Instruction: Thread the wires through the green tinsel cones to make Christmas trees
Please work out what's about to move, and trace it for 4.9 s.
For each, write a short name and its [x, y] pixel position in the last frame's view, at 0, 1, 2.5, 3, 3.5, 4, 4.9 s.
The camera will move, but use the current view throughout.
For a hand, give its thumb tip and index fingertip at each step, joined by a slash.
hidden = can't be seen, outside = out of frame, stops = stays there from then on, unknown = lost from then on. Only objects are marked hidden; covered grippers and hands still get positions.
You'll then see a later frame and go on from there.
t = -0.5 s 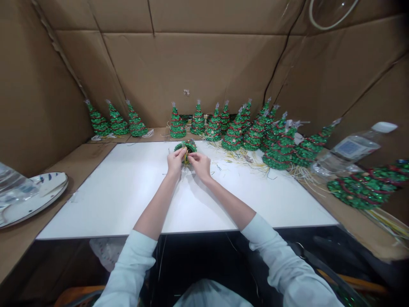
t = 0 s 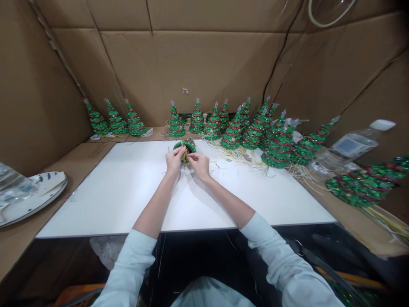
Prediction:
left hand: [186, 148]/[186, 147] [183, 148]/[185, 149] [187, 152]/[188, 151] [189, 154]/[190, 152] stops
right hand: [188, 157]/[185, 156] [185, 167]/[189, 171] [188, 153]/[186, 154] [190, 153]/[189, 153] [190, 155]/[188, 154] stops

